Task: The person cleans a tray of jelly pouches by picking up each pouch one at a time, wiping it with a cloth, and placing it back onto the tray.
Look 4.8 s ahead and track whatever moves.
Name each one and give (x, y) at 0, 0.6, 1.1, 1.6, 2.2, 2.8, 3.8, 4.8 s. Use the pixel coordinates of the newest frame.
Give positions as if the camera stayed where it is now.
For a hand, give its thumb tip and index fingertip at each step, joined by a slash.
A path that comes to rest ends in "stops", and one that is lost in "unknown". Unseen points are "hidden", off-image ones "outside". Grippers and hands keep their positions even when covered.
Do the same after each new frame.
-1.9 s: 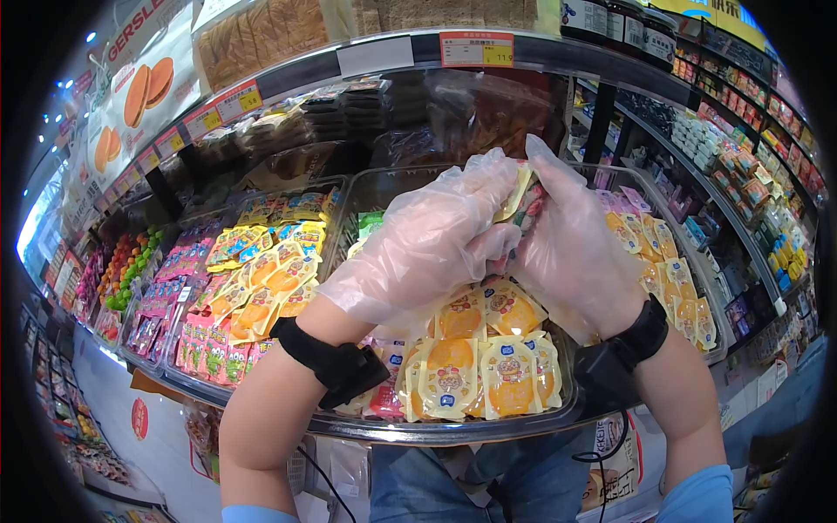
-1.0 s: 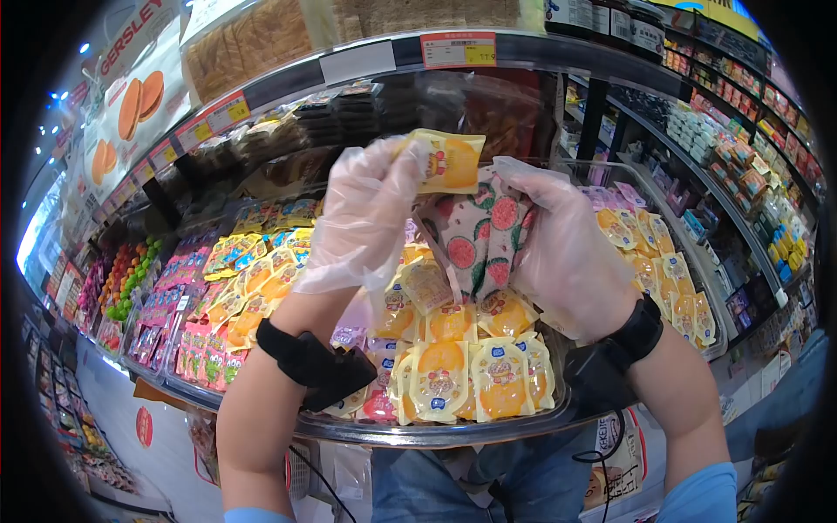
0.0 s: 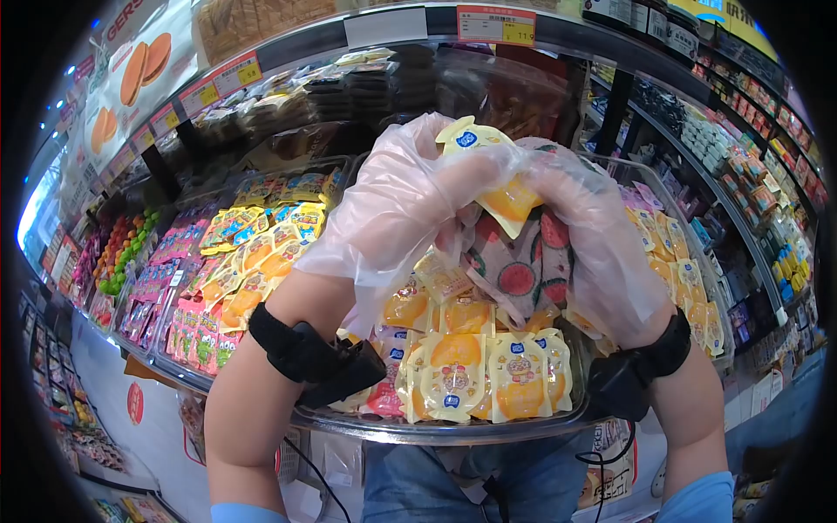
watermelon-print cloth: (521, 255) (534, 245) (536, 244) (537, 246) (529, 236) (521, 222) (522, 234) (552, 215)
yellow jelly pouch: (490, 174) (500, 167) (499, 163) (495, 171) (502, 164) (428, 154) (233, 269) (233, 269)
yellow jelly pouch: (442, 275) (442, 275) (442, 275) (442, 275) (442, 275) (442, 275) (443, 276) (567, 191)
left hand: (510, 156)/(489, 168) (505, 219)/(507, 219) (504, 228)/(505, 229) (498, 228)/(511, 230) (397, 75)/(400, 168) (414, 72)/(405, 134) (433, 301)/(411, 240) (527, 230)/(537, 171)
right hand: (531, 163)/(501, 164) (538, 156)/(520, 145) (535, 157)/(513, 146) (533, 161)/(513, 147) (546, 158)/(528, 138) (547, 146)/(517, 147) (553, 167)/(529, 161) (563, 159)/(539, 157)

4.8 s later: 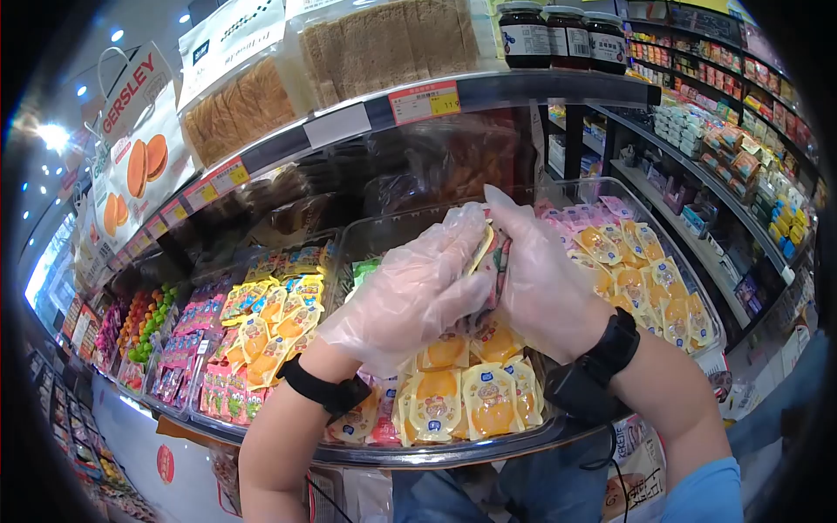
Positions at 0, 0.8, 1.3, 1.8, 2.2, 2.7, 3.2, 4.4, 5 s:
watermelon-print cloth: (494, 261) (480, 292) (473, 271) (483, 310) (464, 299) (461, 285) (483, 271) (476, 336) (476, 345)
yellow jelly pouch: (481, 248) (426, 250) (406, 229) (472, 257) (409, 249) (389, 238) (394, 232) (421, 278) (436, 287)
left hand: (473, 279)/(476, 226) (468, 267)/(457, 214) (438, 238)/(416, 217) (468, 271)/(486, 225) (435, 250)/(436, 204) (420, 224)/(401, 209) (412, 220)/(398, 208) (420, 278)/(429, 295) (445, 288)/(453, 296)
right hand: (496, 210)/(474, 215) (458, 224)/(453, 208) (463, 219)/(465, 191) (468, 235)/(456, 196) (456, 239)/(440, 223) (460, 228)/(449, 214) (485, 204)/(466, 194) (484, 248)/(473, 222) (495, 259)/(480, 231)

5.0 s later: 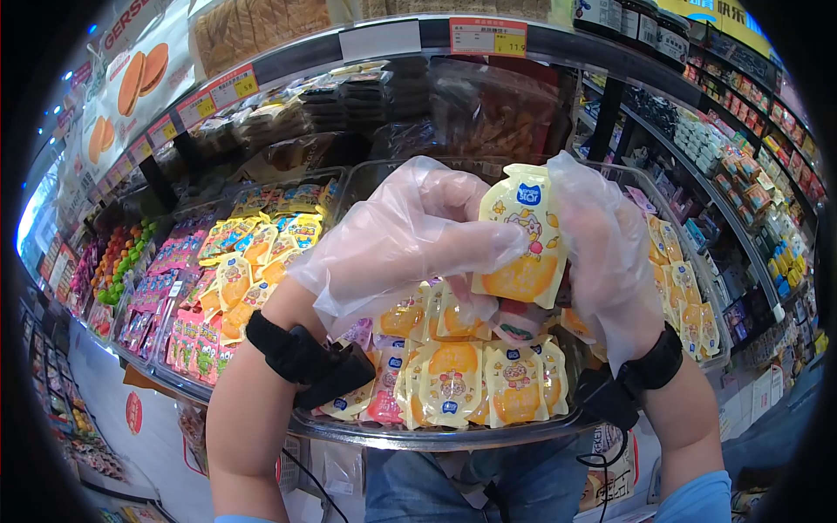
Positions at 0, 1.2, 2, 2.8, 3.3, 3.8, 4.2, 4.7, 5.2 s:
watermelon-print cloth: (521, 318) (513, 297) (508, 301) (529, 258) (519, 239) (527, 246) (507, 251) (555, 216) (525, 249)
yellow jelly pouch: (521, 235) (487, 206) (481, 224) (352, 175) (246, 266) hidden hidden hidden hidden
yellow jelly pouch: (347, 401) (347, 401) (347, 401) (347, 401) (347, 401) (347, 396) (483, 135) (588, 185) hidden
left hand: (511, 242)/(508, 254) (519, 177)/(503, 207) (496, 160)/(495, 227) (351, 139)/(345, 148) (255, 255)/(229, 251) (373, 396)/(339, 342) (454, 154)/(436, 132) (537, 229)/(551, 162) (511, 190)/(519, 128)
right hand: (556, 220)/(548, 183) (507, 236)/(506, 233) (493, 242)/(493, 243) (554, 167)/(527, 163) (549, 183)/(540, 178) (534, 204)/(524, 206) (520, 194)/(507, 201) (570, 193)/(563, 143) (539, 152)/(509, 155)

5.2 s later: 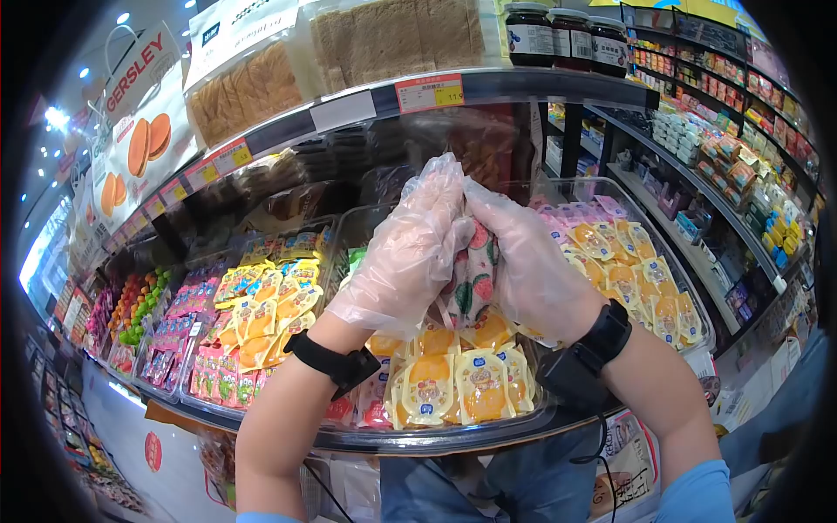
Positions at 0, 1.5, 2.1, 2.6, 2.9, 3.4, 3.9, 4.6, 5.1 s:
watermelon-print cloth: (471, 272) (459, 290) (490, 305) (472, 292) (476, 287) (479, 280) (471, 267) (497, 303) (499, 315)
yellow jelly pouch: hidden (430, 203) (490, 236) (448, 230) (437, 237) (440, 239) (429, 203) (455, 233) (459, 248)
left hand: (458, 225)/(461, 171) (445, 198)/(460, 203) (484, 257)/(492, 200) (442, 230)/(447, 200) (440, 224)/(418, 228) (461, 248)/(449, 250) (439, 189)/(443, 206) (482, 265)/(476, 281) (497, 286)/(489, 297)
right hand: (474, 190)/(449, 197) (442, 223)/(431, 224) (470, 258)/(457, 207) (464, 255)/(445, 222) (460, 251)/(445, 232) (461, 215)/(450, 215) (469, 184)/(448, 200) (506, 206)/(491, 193) (502, 217)/(488, 205)

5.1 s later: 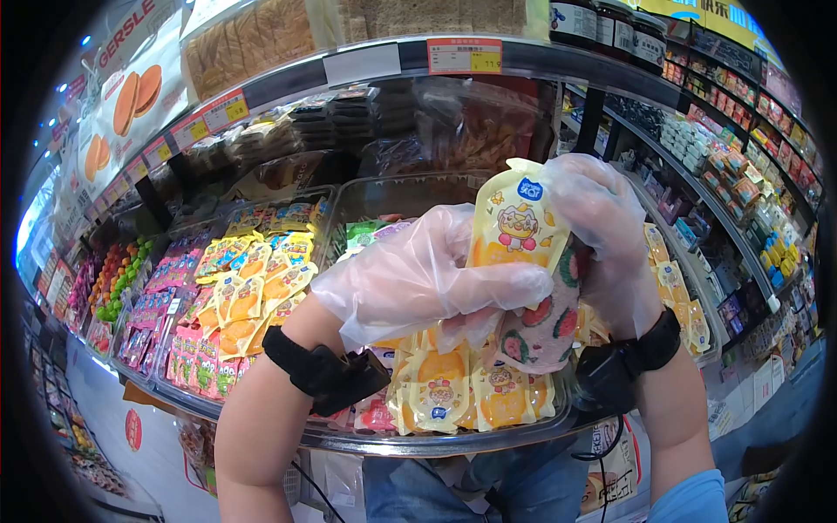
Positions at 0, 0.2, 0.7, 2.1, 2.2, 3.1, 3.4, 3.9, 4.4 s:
watermelon-print cloth: (544, 314) (542, 316) (519, 249) (500, 236) (493, 233) (465, 197) (473, 189) (489, 185) (494, 253)
yellow jelly pouch: (519, 231) (518, 232) (453, 158) hidden hidden hidden hidden hidden hidden
left hand: (556, 281)/(532, 292) (547, 289)/(526, 290) (483, 184)/(472, 223) (498, 228)/(490, 230) (489, 220)/(487, 224) (474, 205)/(476, 180) (461, 216)/(454, 201) (469, 205)/(464, 219) (450, 157)/(493, 185)
right hand: (561, 201)/(538, 184) (564, 204)/(544, 181) (519, 227)/(521, 176) (508, 188)/(501, 160) (509, 182)/(497, 161) (477, 206)/(469, 189) (488, 201)/(499, 186) (500, 200)/(502, 166) (516, 157)/(469, 172)

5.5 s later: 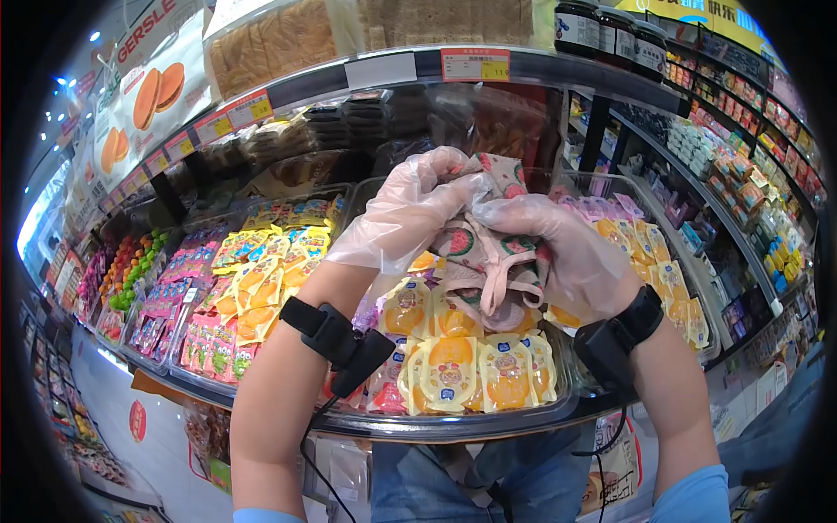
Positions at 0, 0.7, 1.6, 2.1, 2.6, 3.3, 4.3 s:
watermelon-print cloth: (492, 248) (525, 204) (528, 206) (514, 242) (522, 224) (516, 230) (519, 231)
yellow jelly pouch: hidden (460, 269) (462, 260) (505, 205) (522, 230) (484, 197) (500, 190)
left hand: (481, 186)/(478, 181) (456, 279)/(448, 258) (473, 285)/(462, 256) (512, 221)/(515, 189) (509, 227)/(520, 182) (499, 203)/(476, 192) (501, 206)/(497, 167)
right hand: (501, 207)/(472, 207) (518, 188)/(510, 167) (516, 184)/(518, 178) (503, 258)/(500, 193) (501, 234)/(492, 184) (509, 188)/(491, 200) (510, 203)/(491, 198)

